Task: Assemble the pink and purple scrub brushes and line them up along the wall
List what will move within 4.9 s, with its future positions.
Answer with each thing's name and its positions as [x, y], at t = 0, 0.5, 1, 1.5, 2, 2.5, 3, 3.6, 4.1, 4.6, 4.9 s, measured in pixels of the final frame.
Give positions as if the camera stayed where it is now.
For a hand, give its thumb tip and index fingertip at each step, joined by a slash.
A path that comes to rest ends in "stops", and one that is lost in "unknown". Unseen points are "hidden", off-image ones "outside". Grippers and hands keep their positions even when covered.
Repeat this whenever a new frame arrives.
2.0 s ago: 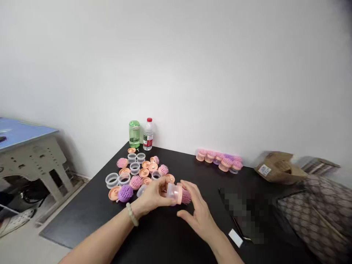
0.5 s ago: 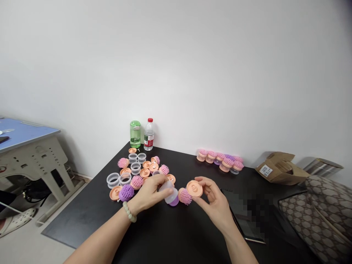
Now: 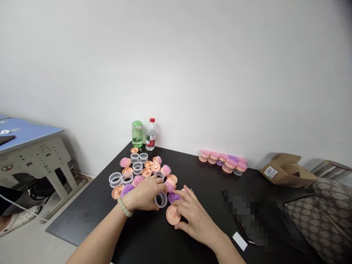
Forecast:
pink bristle brush head: [205, 153] [205, 153] [205, 153] [205, 153] [200, 151] [196, 164] [183, 192] [184, 193] [184, 193] [190, 190] [192, 194]
clear plastic brush body: hidden hidden hidden hidden hidden [192, 166] [177, 193] [176, 193] [175, 193] [177, 193] [179, 197]
peach round lid: [203, 159] [203, 159] [203, 159] [203, 159] [198, 158] [188, 166] [168, 195] [168, 195] [169, 195] [176, 192] [176, 197]
left hand: [158, 208]/[165, 196] [174, 214]/[170, 192] [173, 218]/[172, 206] [178, 212]/[176, 206] [172, 196]/[173, 199] [172, 197]/[176, 191] [182, 203]/[177, 188] [179, 202]/[173, 189] [179, 200]/[174, 190] [182, 200]/[181, 185] [181, 202]/[182, 189]
right hand: [174, 226]/[177, 223] [189, 205]/[188, 189] [185, 197]/[184, 180] [200, 166]/[202, 161] [199, 152]/[203, 149] [190, 162]/[196, 159] [180, 190]/[177, 186] [180, 195]/[179, 181] [180, 195]/[179, 182] [181, 195]/[183, 182] [183, 202]/[184, 182]

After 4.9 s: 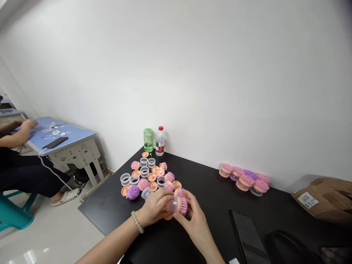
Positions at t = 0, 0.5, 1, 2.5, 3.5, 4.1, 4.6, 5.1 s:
pink bristle brush head: [182, 205] [180, 213] [192, 214] hidden [182, 212] stops
clear plastic brush body: [173, 205] [168, 213] [154, 211] [161, 201] [143, 208] [144, 207] [144, 201] [144, 201]
peach round lid: [164, 204] [161, 211] [154, 213] [182, 206] [164, 225] stops
pink bristle brush head: [226, 168] [226, 168] [226, 168] [226, 168] [226, 168] [226, 168] [223, 169] [208, 181]
peach round lid: [224, 174] [224, 174] [224, 174] [224, 174] [224, 174] [224, 174] [220, 174] [198, 182]
left hand: [175, 210]/[176, 199] [175, 219]/[168, 207] [163, 218]/[160, 201] [161, 200]/[164, 200] [144, 217]/[147, 202] [142, 215]/[143, 205] unknown
right hand: [176, 210]/[181, 192] [171, 218]/[173, 199] [187, 216]/[187, 211] [183, 212]/[183, 198] [173, 242]/[160, 225] [214, 185]/[214, 173] [218, 166]/[223, 163] [202, 180]/[206, 176]

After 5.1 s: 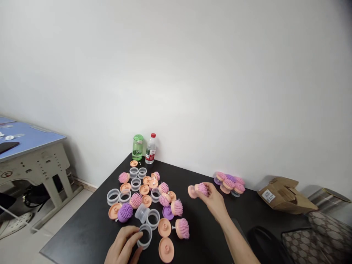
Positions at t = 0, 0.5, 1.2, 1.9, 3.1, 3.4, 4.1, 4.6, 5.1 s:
pink bristle brush head: [201, 190] [189, 214] [185, 222] [184, 220] [185, 224] [190, 225] [193, 218] hidden hidden
clear plastic brush body: [195, 191] [179, 214] [174, 221] [175, 219] [176, 222] [173, 220] [171, 209] [174, 214] [175, 218]
peach round lid: [191, 191] hidden hidden hidden hidden hidden [172, 211] [183, 216] [183, 223]
left hand: [138, 245]/[142, 236] [185, 223]/[183, 205] [181, 225]/[178, 216] [177, 222]/[178, 217] [174, 224]/[178, 219] [175, 230]/[174, 217] [175, 217]/[174, 205] [181, 226]/[177, 208] [176, 229]/[175, 214]
right hand: [197, 190]/[200, 185] [185, 214]/[184, 204] [179, 233]/[178, 212] [180, 232]/[182, 205] [177, 230]/[180, 214] [182, 233]/[184, 218] [194, 221]/[190, 208] [182, 230]/[180, 207] [179, 236]/[179, 213]

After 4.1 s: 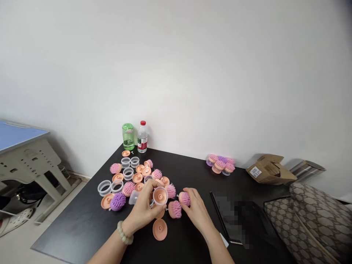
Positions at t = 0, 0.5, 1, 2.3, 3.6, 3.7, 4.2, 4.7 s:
pink bristle brush head: [170, 191] [170, 191] [170, 191] [170, 191] [156, 182] [156, 180] [155, 173] [156, 172]
purple round lid: hidden hidden hidden [160, 195] [149, 185] [148, 182] [146, 174] [149, 174]
pink bristle brush head: [175, 210] [175, 210] [175, 210] [175, 210] [159, 192] [158, 189] [155, 183] [156, 181]
pink bristle brush head: [184, 199] hidden hidden [183, 197] [165, 185] [164, 183] [164, 178] [165, 177]
clear plastic brush body: [160, 195] [165, 201] [166, 205] [172, 231] [152, 213] [151, 208] [149, 201] [152, 196]
peach round lid: [160, 197] [172, 201] [172, 207] [194, 208] [164, 179] [164, 177] [168, 181] [172, 186]
left hand: [165, 202]/[164, 191] [170, 209]/[167, 193] [167, 212]/[166, 199] [167, 240]/[181, 226] [151, 227]/[164, 195] [149, 220]/[162, 191] [153, 209]/[163, 186] [171, 217]/[182, 203]
right hand: [185, 202]/[182, 190] [172, 213]/[171, 192] [169, 219]/[169, 198] [199, 216]/[195, 210] [159, 210]/[159, 178] [158, 205]/[159, 175] [162, 187]/[164, 168] [212, 164]/[215, 159]

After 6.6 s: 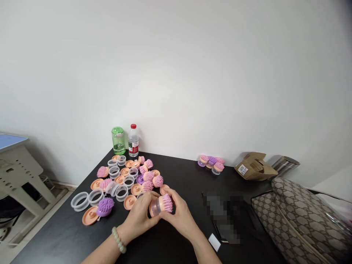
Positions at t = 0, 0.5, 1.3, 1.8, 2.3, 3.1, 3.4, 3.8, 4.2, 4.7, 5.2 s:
pink bristle brush head: [166, 203] [166, 210] [166, 207] [161, 214] [161, 214] [161, 214] [161, 214] [156, 217] [160, 213] stops
clear plastic brush body: [156, 207] [156, 211] [143, 191] [152, 203] [155, 206] [143, 197] [145, 221] [142, 214] hidden hidden hidden
peach round lid: [152, 208] [149, 211] [143, 200] [158, 208] [160, 210] [172, 195] [173, 209] [164, 205] [163, 202] stops
pink bristle brush head: [203, 158] [203, 158] [203, 158] [203, 158] [203, 158] [203, 158] [203, 158] [203, 158] [203, 158] [201, 160] [195, 165]
clear brush body with purple lid: [201, 164] [201, 164] [201, 164] [201, 164] [201, 164] [201, 164] [201, 164] [201, 164] [201, 164] [197, 167] [193, 170]
left hand: [161, 213]/[160, 202] [158, 217]/[156, 209] [142, 194]/[147, 180] [156, 218]/[153, 195] [159, 215]/[150, 201] [144, 189]/[143, 195] [149, 240]/[155, 216] [144, 228]/[152, 206] [159, 224]/[161, 215] [157, 213]/[159, 208] [154, 208]/[159, 208]
right hand: [160, 214]/[162, 190] [160, 224]/[161, 203] [168, 214]/[162, 203] [160, 220]/[160, 196] [160, 213]/[157, 200] [173, 200]/[172, 190] [178, 213]/[174, 207] [168, 211]/[167, 211] [180, 190]/[179, 187] [195, 159]/[199, 155] [192, 162]/[195, 159]

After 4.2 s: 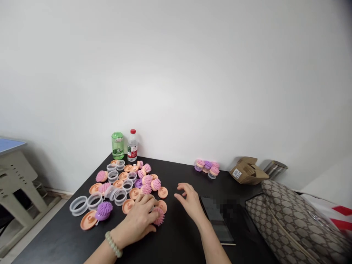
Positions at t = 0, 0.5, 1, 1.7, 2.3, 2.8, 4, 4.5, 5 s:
pink bristle brush head: [200, 163] [197, 164] [192, 169] [165, 203] [166, 208] [166, 208] [167, 212] [179, 204] [172, 201]
clear brush body with purple lid: [198, 168] [194, 171] [190, 174] [155, 207] [155, 212] [153, 211] [151, 213] [149, 203] [150, 202]
left hand: [157, 227]/[159, 218] [156, 216]/[158, 211] [152, 211]/[158, 210] [159, 214]/[157, 200] [160, 221]/[159, 207] [161, 220]/[158, 205] [157, 220]/[153, 210] [154, 211]/[150, 196] [155, 211]/[153, 190]
right hand: [178, 194]/[177, 191] [192, 163]/[196, 160] [189, 166]/[192, 163] [164, 207]/[165, 192] [160, 214]/[160, 204] [162, 218]/[165, 192] [159, 223]/[162, 203] [177, 208]/[177, 197] [172, 202]/[172, 192]

